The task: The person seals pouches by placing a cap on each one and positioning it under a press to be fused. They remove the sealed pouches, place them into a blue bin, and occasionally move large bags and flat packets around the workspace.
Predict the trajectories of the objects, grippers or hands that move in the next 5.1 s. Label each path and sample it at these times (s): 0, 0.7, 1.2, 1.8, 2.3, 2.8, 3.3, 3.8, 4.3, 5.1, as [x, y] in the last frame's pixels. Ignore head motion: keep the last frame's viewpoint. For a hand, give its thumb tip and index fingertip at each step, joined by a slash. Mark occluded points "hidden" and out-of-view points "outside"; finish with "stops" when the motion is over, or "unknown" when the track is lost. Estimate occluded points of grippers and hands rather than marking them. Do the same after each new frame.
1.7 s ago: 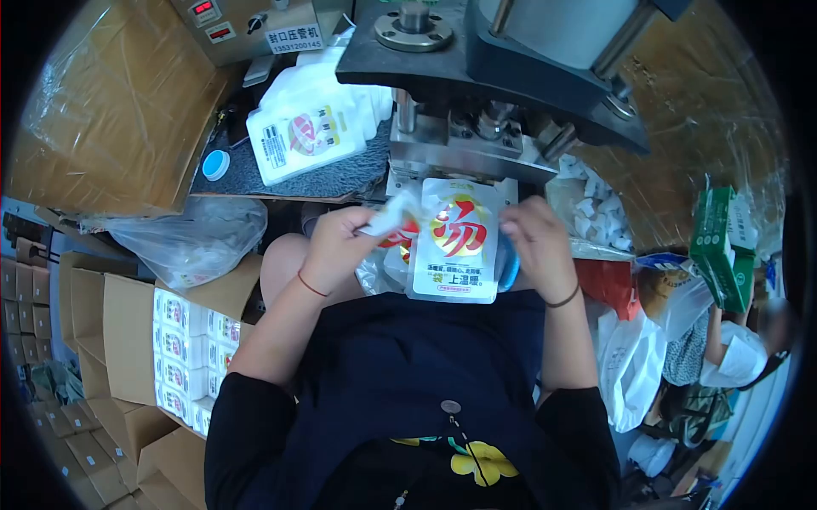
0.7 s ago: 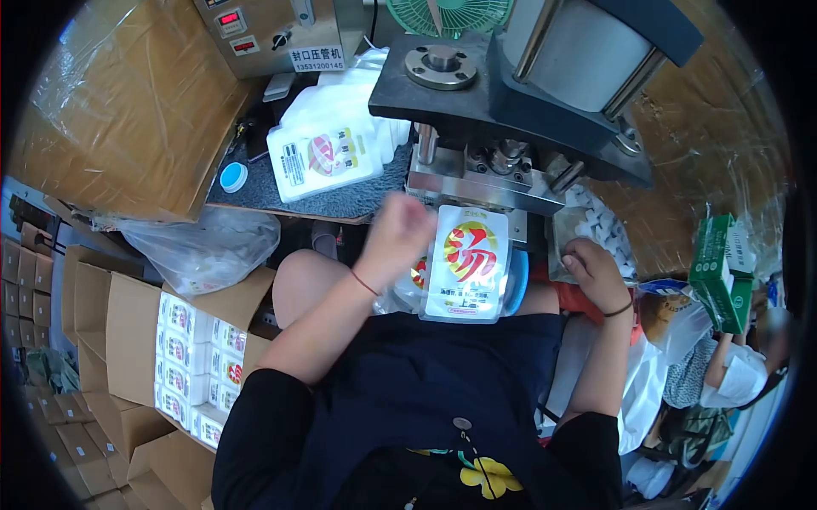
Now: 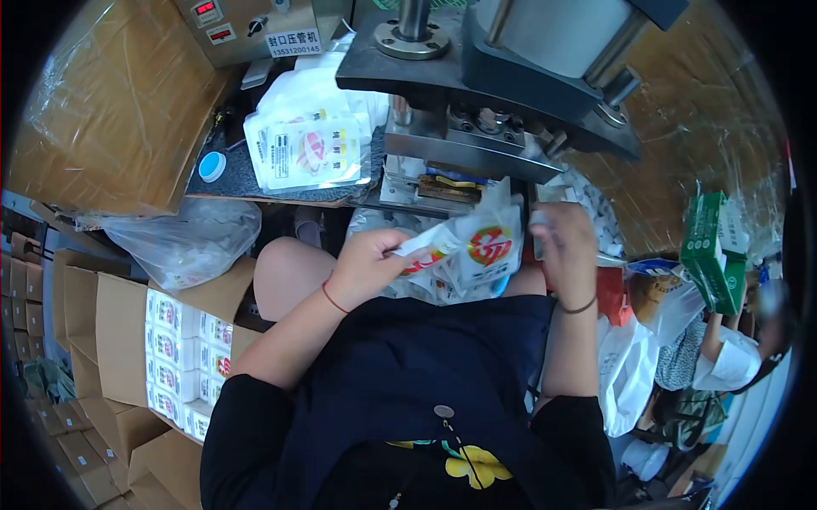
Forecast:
white printed pouch: [428, 251] [471, 296] [452, 255] [448, 241] hidden hidden hidden hidden hidden hidden
white printed pouch: [310, 154] [310, 154] [310, 154] [327, 191] [448, 273] [447, 239] [448, 243] hidden hidden hidden
white printed pouch: hidden hidden hidden [299, 138] [299, 138] [299, 138] [329, 183] [446, 273] [447, 241] [465, 244]
white printed pouch: hidden hidden hidden hidden hidden hidden [299, 137] [299, 137] [299, 137] [407, 248]
white plastic spout cap: [539, 221] [500, 237] [461, 187] hidden hidden hidden hidden hidden hidden hidden
white plastic spout cap: hidden hidden hidden [572, 215] [474, 224] hidden hidden hidden hidden hidden
white plastic spout cap: hidden hidden hidden hidden hidden hidden [571, 212] [472, 216] [452, 179] hidden
left hand: [419, 254]/[417, 252] [466, 288]/[468, 290] [446, 255]/[456, 240] [335, 202]/[335, 180] [451, 274]/[442, 276] [445, 235]/[455, 226] [339, 203]/[336, 180] [438, 262]/[436, 269] [441, 233]/[449, 223] [404, 244]/[402, 241]
right hand: [538, 224]/[548, 209] [504, 238]/[507, 233] [559, 225]/[559, 204] [571, 220]/[576, 203] [489, 220]/[484, 213] [555, 222]/[554, 204] [574, 218]/[575, 201] [480, 225]/[478, 210] [554, 211]/[548, 195] [502, 238]/[504, 227]

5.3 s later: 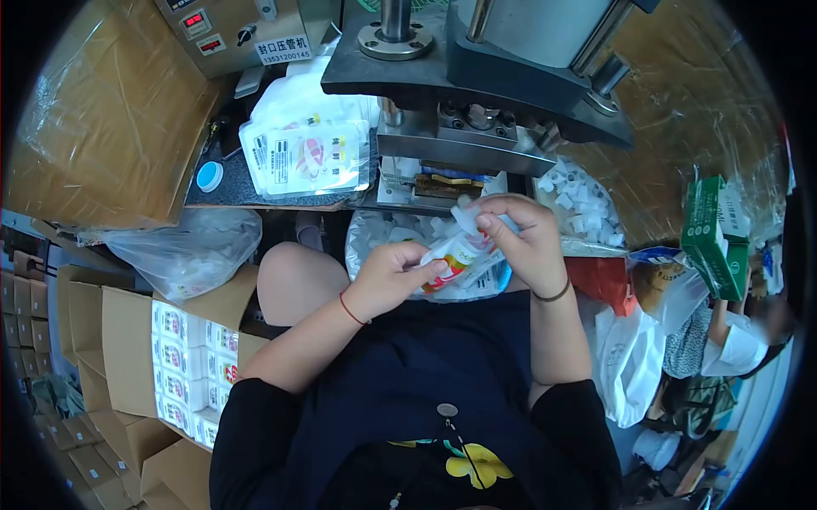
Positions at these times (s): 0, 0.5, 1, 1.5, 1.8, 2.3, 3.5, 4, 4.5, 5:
white printed pouch: [456, 259] [471, 291] [475, 295] [446, 241] [446, 239] [446, 239] hidden hidden hidden hidden
white printed pouch: [310, 159] [310, 159] [310, 159] [310, 159] [314, 165] [431, 249] [445, 239] hidden hidden hidden
white printed pouch: hidden hidden hidden hidden hidden [294, 145] [321, 196] [449, 270] [445, 239] [444, 239]
white printed pouch: hidden hidden hidden hidden hidden hidden [293, 143] [293, 143] [293, 143] [317, 197]
white plastic spout cap: [467, 214] [493, 232] [508, 242] hidden hidden hidden hidden hidden hidden hidden
white plastic spout cap: hidden hidden hidden hidden hidden hidden [558, 207] [474, 218] hidden hidden
left hand: [441, 265]/[437, 271] [465, 285]/[462, 290] [469, 284]/[477, 285] [440, 226]/[446, 214] [340, 190]/[334, 153] [424, 251]/[418, 247] [340, 213]/[341, 191] [445, 262]/[449, 266] [444, 232]/[452, 215] [336, 210]/[338, 195]
right hand: [488, 218]/[484, 213] [505, 229]/[503, 227] [502, 242]/[506, 237] [548, 206]/[546, 194] [553, 206]/[544, 186] [509, 223]/[507, 211] [555, 212]/[554, 199] [478, 221]/[474, 208] [550, 208]/[548, 196] [552, 212]/[554, 197]

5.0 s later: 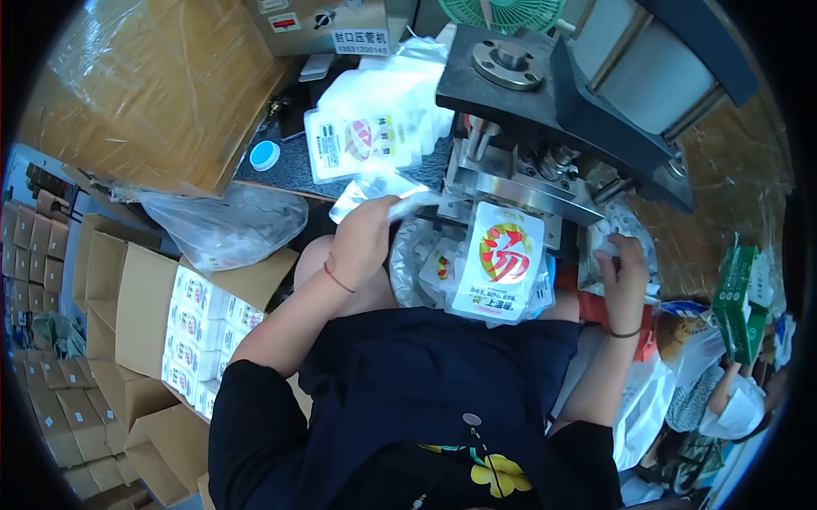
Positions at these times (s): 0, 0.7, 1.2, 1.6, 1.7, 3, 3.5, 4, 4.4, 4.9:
white printed pouch: [380, 199] [511, 306] [504, 266] [504, 266] [504, 266] hidden hidden hidden hidden hidden
white printed pouch: [360, 139] [360, 139] [360, 139] [433, 233] [451, 257] [499, 264] [499, 264] hidden hidden hidden
white printed pouch: hidden hidden hidden [365, 142] [365, 142] [365, 142] [435, 222] [507, 321] [516, 316] [501, 263]
white plastic spout cap: [608, 247] [540, 251] hidden hidden hidden hidden hidden hidden hidden hidden
white plastic spout cap: hidden hidden hidden [551, 257] [544, 258] hidden [518, 205] hidden hidden hidden
white plastic spout cap: hidden hidden hidden hidden hidden hidden [581, 260] [544, 264] [554, 267] hidden
left hand: [398, 215]/[402, 200] [504, 306]/[515, 300] [421, 166]/[402, 135] [425, 243]/[431, 235] [444, 257]/[447, 251] [484, 232]/[484, 213] [414, 229]/[420, 228] [504, 307]/[510, 314] [508, 318]/[516, 318] [503, 259]/[508, 245]
right hand: [602, 254]/[607, 239] [573, 244]/[571, 235] [601, 248]/[601, 234] [554, 261]/[559, 247] [539, 263]/[547, 253] [603, 247]/[609, 237] [585, 256]/[583, 248] [548, 262]/[550, 260] [553, 271]/[556, 267] [601, 258]/[604, 240]

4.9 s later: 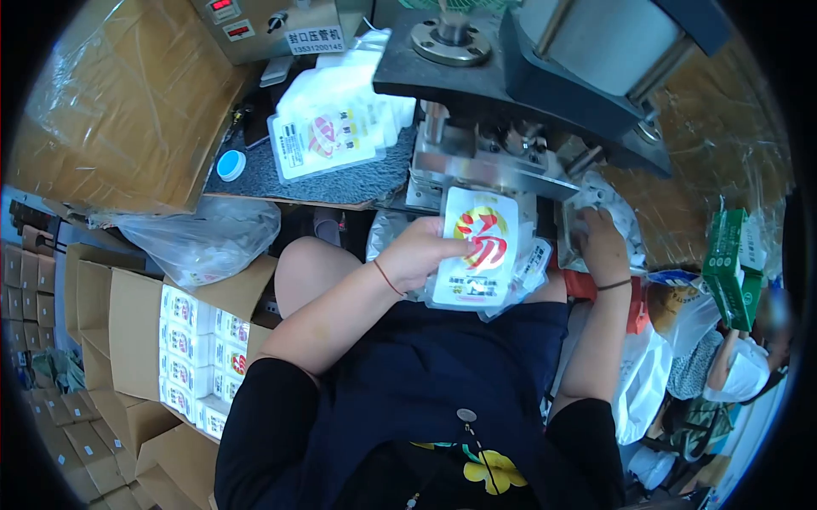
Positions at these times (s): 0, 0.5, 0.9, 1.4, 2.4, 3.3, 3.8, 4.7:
white printed pouch: [324, 135] [349, 197] [479, 284] [489, 312] [474, 251] [464, 241] hidden hidden
white plastic spout cap: hidden [604, 223] [508, 249] [539, 265] hidden [479, 216] hidden hidden
clear plastic bag of pouches: [393, 236] [393, 236] [393, 236] [393, 236] [393, 236] [433, 268] [449, 282] [451, 285]
left hand: [476, 244]/[481, 229] [360, 214]/[364, 198] [468, 287]/[459, 287] [492, 298]/[495, 304] [473, 248]/[483, 232] [373, 239]/[364, 244] [406, 268]/[399, 277] [477, 355]/[481, 348]
right hand: [581, 234]/[583, 215] [601, 223]/[611, 214] [524, 260]/[524, 240] [547, 275]/[539, 258] [541, 289]/[547, 288] [457, 303]/[459, 281] [532, 268]/[524, 269] [505, 296]/[504, 296]

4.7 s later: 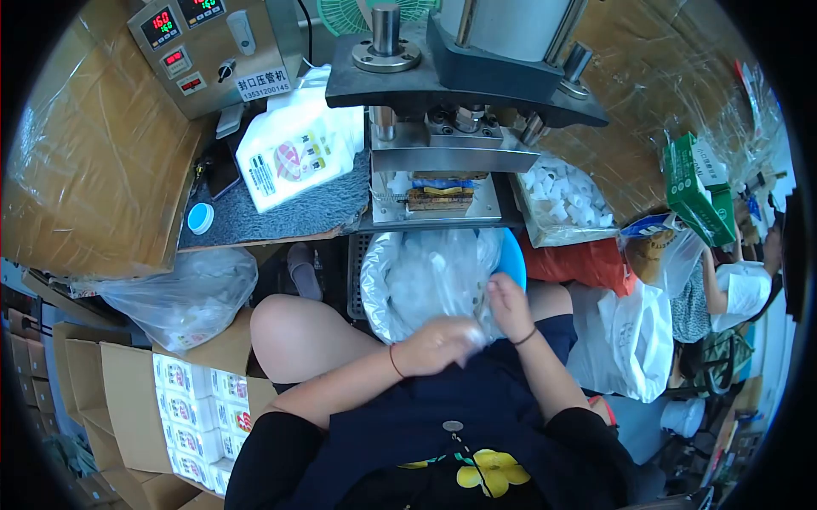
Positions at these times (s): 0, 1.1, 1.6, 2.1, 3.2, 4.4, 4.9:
clear plastic bag of pouches: [431, 283] [419, 279] [422, 278] [415, 276] [426, 275] [585, 322] outside
empty clear plastic liner bag: hidden hidden hidden hidden hidden [362, 275] [420, 285]
left hand: [475, 345]/[477, 339] [428, 298]/[433, 276] [442, 309]/[432, 313] [442, 306]/[445, 298] [430, 316]/[428, 311] [357, 270]/[357, 281] [402, 292]/[397, 301]
right hand: [488, 288]/[487, 289] [444, 299]/[437, 289] [459, 268]/[461, 267] [433, 304]/[438, 298] [451, 285]/[451, 279] [696, 280]/[695, 284] unknown

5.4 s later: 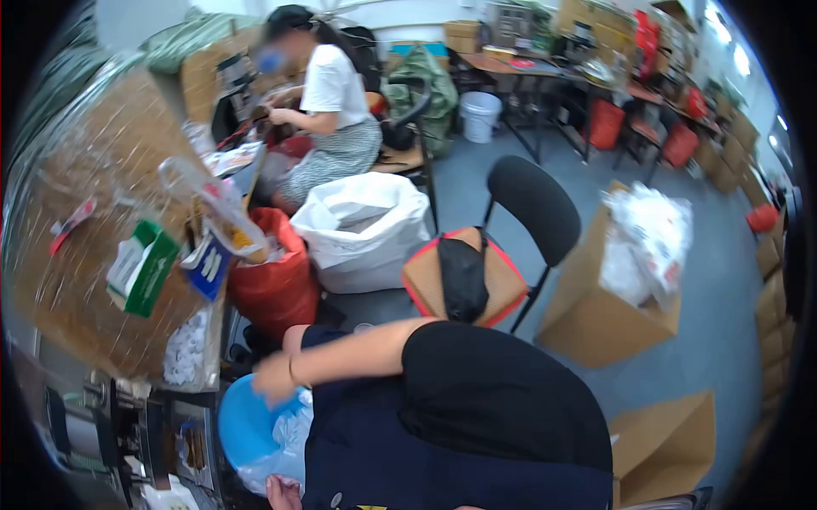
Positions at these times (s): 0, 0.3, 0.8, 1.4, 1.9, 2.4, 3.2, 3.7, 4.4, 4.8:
white printed pouch: [170, 501] [170, 501] [170, 501] [170, 501] [170, 501] [170, 501] outside outside [228, 456] [219, 458]
white plastic spout cap: hidden hidden hidden hidden hidden hidden hidden [179, 368] [188, 449] hidden
empty clear plastic liner bag: [283, 453] [277, 452] [248, 453] [269, 444] [263, 448] [273, 450] [190, 496] stops
left hand: [270, 473]/[276, 476] [280, 464]/[269, 458] [251, 480]/[231, 470] [260, 476]/[259, 474] [321, 477]/[313, 474] [334, 474]/[335, 472] [172, 500]/[158, 507] outside [226, 464]/[231, 453] [212, 466]/[211, 458]
right hand: [277, 407]/[268, 391] [292, 460]/[293, 456] [242, 380]/[238, 381] [271, 377]/[269, 373] [312, 407]/[307, 395] [329, 411]/[311, 406] [198, 364]/[186, 362] [182, 373]/[178, 370] [181, 445]/[183, 446] [192, 378]/[181, 378]

